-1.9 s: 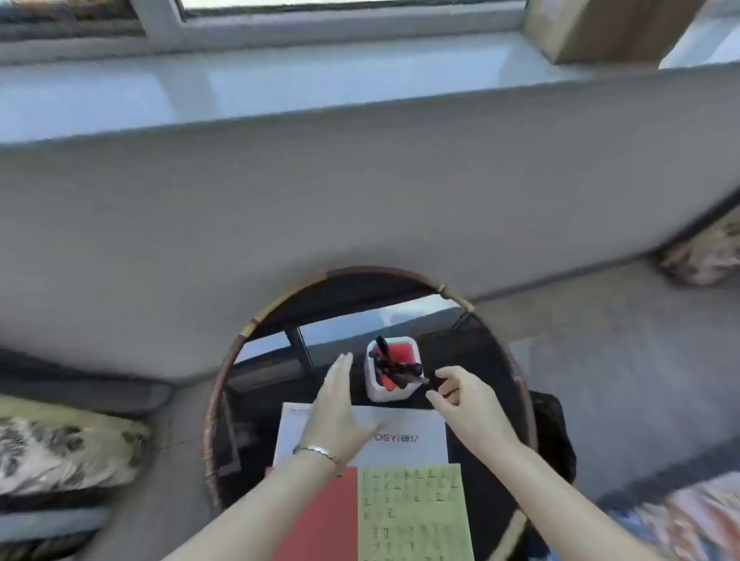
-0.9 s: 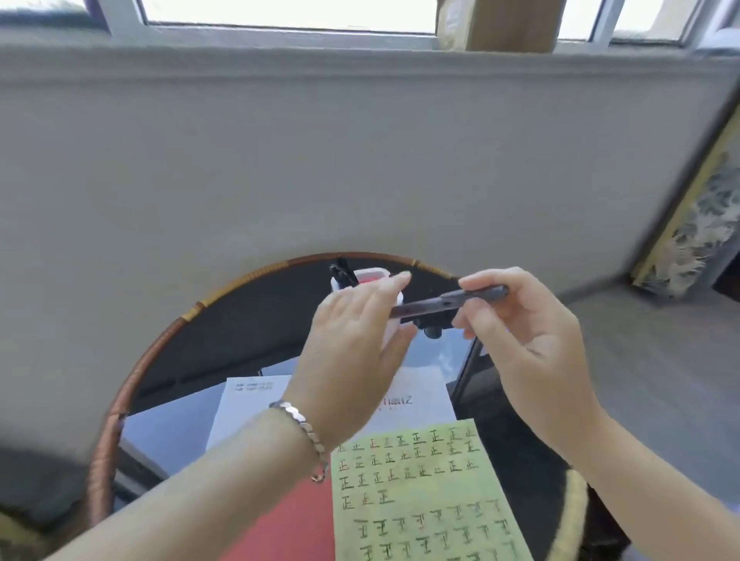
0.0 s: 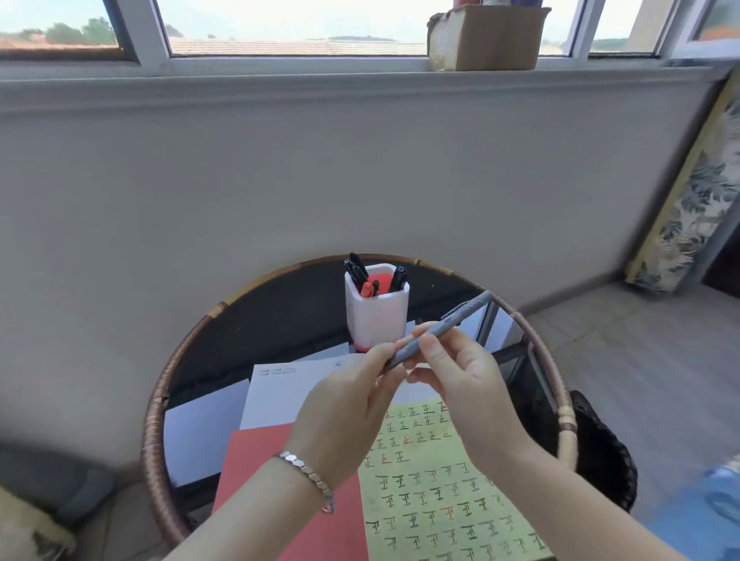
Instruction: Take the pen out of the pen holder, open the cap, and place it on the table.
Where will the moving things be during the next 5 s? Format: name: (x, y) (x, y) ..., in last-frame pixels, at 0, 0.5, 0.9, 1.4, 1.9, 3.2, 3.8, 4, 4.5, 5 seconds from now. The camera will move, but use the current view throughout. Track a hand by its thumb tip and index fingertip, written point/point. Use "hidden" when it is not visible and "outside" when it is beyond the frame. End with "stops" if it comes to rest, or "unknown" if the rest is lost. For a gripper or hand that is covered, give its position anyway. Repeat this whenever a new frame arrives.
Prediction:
gray pen: (437, 331) (534, 361) (541, 364) hidden hidden (526, 342) stops
gray pen cap: hidden (451, 342) (530, 359) hidden hidden (527, 375) (527, 375) hidden hidden hidden
thick marker with white label: (398, 280) (398, 280) (398, 280) (398, 280) (394, 260) (437, 331) (505, 360) (511, 368) (528, 360) (510, 352)
thick black marker cap: hidden hidden hidden hidden hidden hidden (374, 356) (406, 361) (505, 348) (491, 348)
left hand: (405, 364)/(416, 347) (446, 353)/(444, 347) (525, 365)/(513, 361) (394, 348)/(401, 350) (346, 331)/(353, 311) (422, 378)/(438, 353) (366, 368)/(366, 340) (399, 372)/(405, 365) (498, 356)/(488, 349) (385, 355)/(395, 348)
right hand: (418, 332)/(401, 334) (520, 351)/(527, 348) (527, 353)/(534, 354) (441, 304)/(438, 291) (404, 237)/(403, 235) (423, 339)/(417, 350) (486, 344)/(484, 314) (489, 344)/(482, 321) (506, 346)/(497, 333) (454, 317)/(444, 312)

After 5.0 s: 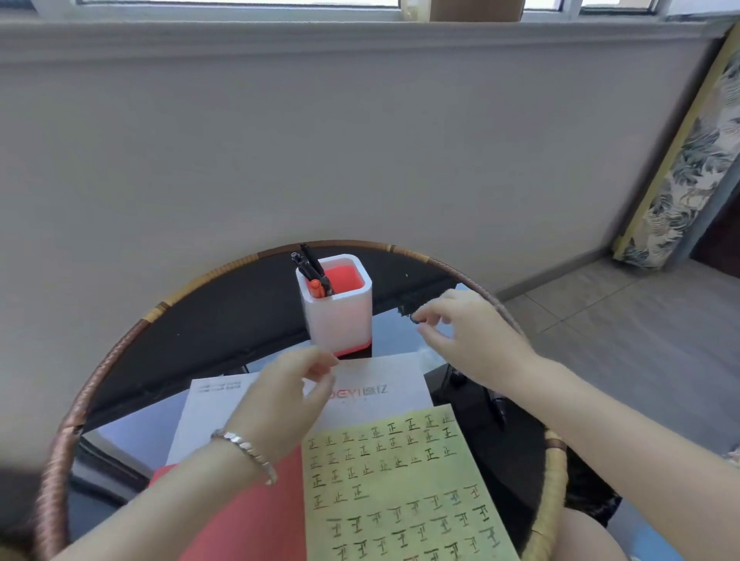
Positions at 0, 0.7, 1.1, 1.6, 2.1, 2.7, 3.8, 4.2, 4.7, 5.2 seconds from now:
thick black marker cap: (464, 362) (426, 372) stops
thin black pen: hidden (322, 243) (320, 307) (384, 338) (391, 343) (445, 360) hidden hidden hidden hidden
black pen cap: hidden hidden hidden hidden hidden (295, 390) (441, 385) stops
red pen: (317, 288) (317, 288) (317, 288) (317, 288) (317, 288) (317, 288) (317, 288) (319, 287) (312, 302) (370, 330)
left hand: (340, 368)/(353, 359) (268, 339)/(273, 303) (340, 305)/(347, 306) (349, 373)/(366, 376) (348, 366)/(365, 387) (296, 390)/(316, 363) (409, 355)/(411, 354) (262, 352)/(275, 350) (328, 313)/(329, 285) (345, 361)/(344, 355)
right hand: (424, 318)/(412, 313) (336, 238)/(320, 228) (337, 327)/(314, 291) (362, 327)/(354, 348) (367, 333)/(362, 359) (433, 341)/(427, 327) (451, 341)/(437, 336) (304, 281)/(311, 275) (305, 301)/(308, 289) (363, 323)/(353, 318)

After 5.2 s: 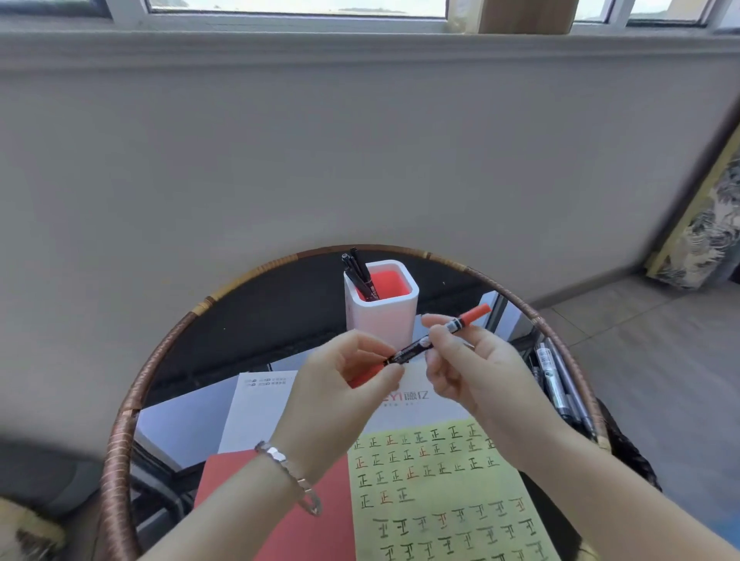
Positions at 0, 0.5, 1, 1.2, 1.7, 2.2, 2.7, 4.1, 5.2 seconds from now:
red pen: (434, 337) (431, 358) (486, 338) (477, 376) (499, 385) (477, 387) stops
red pen cap: (365, 375) (350, 387) (336, 398) (339, 405) (463, 387) (471, 396) stops
thin black pen: hidden hidden hidden hidden hidden hidden (319, 267) (436, 364) (457, 383)
left hand: (402, 366)/(403, 359) (406, 392)/(431, 392) (338, 391)/(353, 367) (343, 390)/(349, 375) (470, 377)/(464, 378) (390, 353)/(391, 359) (287, 346)/(304, 343) (406, 384)/(428, 374) (390, 382)/(392, 391)
right hand: (426, 330)/(412, 324) (420, 351)/(403, 364) (481, 301)/(492, 285) (463, 346)/(458, 343) (477, 361)/(470, 357) (428, 305)/(419, 304) (347, 267)/(367, 285) (406, 360)/(389, 368) (443, 359)/(435, 356)

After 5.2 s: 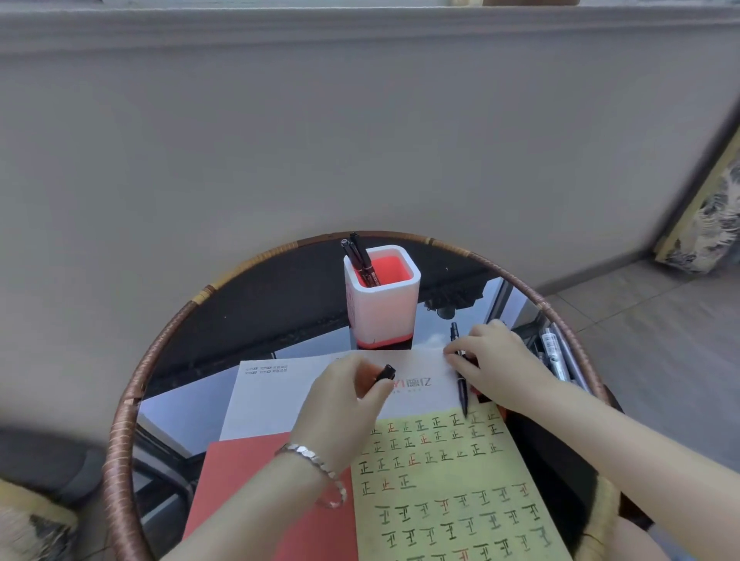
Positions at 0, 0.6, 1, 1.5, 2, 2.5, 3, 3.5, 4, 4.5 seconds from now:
thin black pen: (459, 369) (476, 371) (438, 367) stops
black pen cap: (385, 375) (458, 367) stops
thin black pen: hidden hidden hidden (371, 251) (373, 314) (426, 343) (422, 349) (450, 344) (451, 362) (451, 356)
black pen cap: hidden hidden hidden hidden (340, 322) (363, 375) (354, 399) (314, 388) (423, 355) (420, 372)
left hand: (391, 369)/(394, 377) (440, 349)/(432, 343) (309, 344)/(321, 340) (310, 335)/(321, 320) (377, 321)/(379, 312) (386, 368)/(403, 359) (391, 374)/(412, 376) (319, 383)/(339, 367) (430, 350)/(425, 343) (388, 349)/(388, 343)
right hand: (446, 345)/(438, 343) (462, 334)/(452, 322) (368, 243)/(360, 222) (370, 241)/(368, 239) (396, 333)/(383, 308) (404, 342)/(395, 349) (398, 353)/(387, 356) (441, 319)/(441, 321) (441, 345)/(434, 345) (411, 299)/(406, 281)

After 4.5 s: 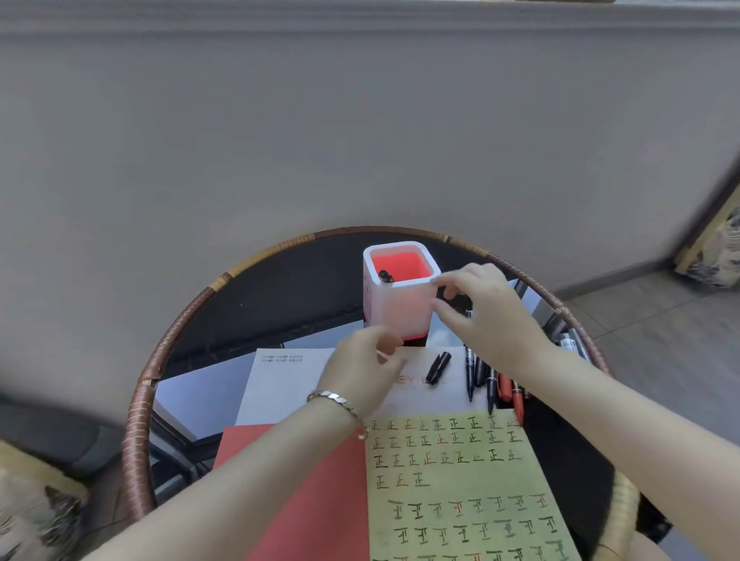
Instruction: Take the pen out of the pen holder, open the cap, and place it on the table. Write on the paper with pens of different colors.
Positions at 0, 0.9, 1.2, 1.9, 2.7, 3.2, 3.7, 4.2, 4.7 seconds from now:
thin black pen: (386, 276) (402, 306) (431, 322) (492, 367) (520, 397) (555, 452) (516, 447) stops
black pen cap: hidden hidden (379, 341) (398, 411) (325, 385) (311, 386) stops
left hand: (405, 346)/(404, 340) (412, 313)/(421, 296) (420, 340)/(417, 327) (436, 400)/(445, 419) (335, 392)/(335, 366) (432, 549)/(442, 511) (430, 541)/(443, 504) stops
right hand: (431, 297)/(427, 278) (394, 303)/(382, 279) (449, 309)/(421, 326) (408, 367)/(451, 395) (477, 370)/(470, 382) (471, 408)/(476, 443) (456, 427)/(469, 470) (450, 431)/(461, 470) (455, 431)/(469, 470)

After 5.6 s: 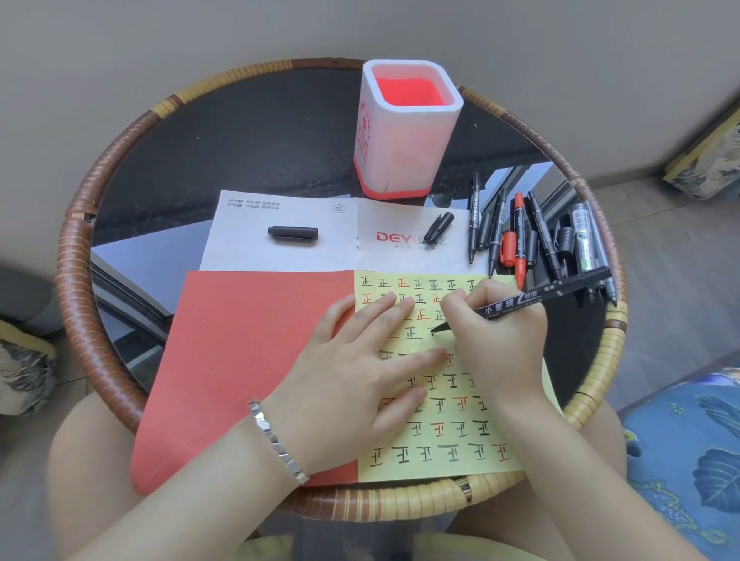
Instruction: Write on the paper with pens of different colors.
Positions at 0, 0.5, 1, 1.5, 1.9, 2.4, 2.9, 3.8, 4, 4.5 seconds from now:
thin black pen: (474, 217) (474, 217) (474, 217) (471, 219) (469, 219) (467, 220) (511, 191) (550, 301) (547, 300) (543, 301)
thin black pen: (523, 301) (522, 301) (542, 312) (405, 207) (353, 194) (352, 246) stops
left hand: (420, 385)/(435, 358) (422, 385)/(439, 359) (432, 390)/(423, 311) (431, 392)/(416, 322) (429, 390)/(414, 324) (430, 392)/(422, 298) (431, 391)/(415, 325) (430, 392)/(452, 359) stops
right hand: (451, 294)/(467, 330) (453, 302)/(469, 334) (463, 264)/(478, 274) (423, 196)/(411, 168) (405, 204)/(389, 194) (456, 208)/(455, 200) (489, 213)/(481, 194) (479, 285)/(487, 326) (475, 288)/(482, 325) (467, 287)/(474, 326)

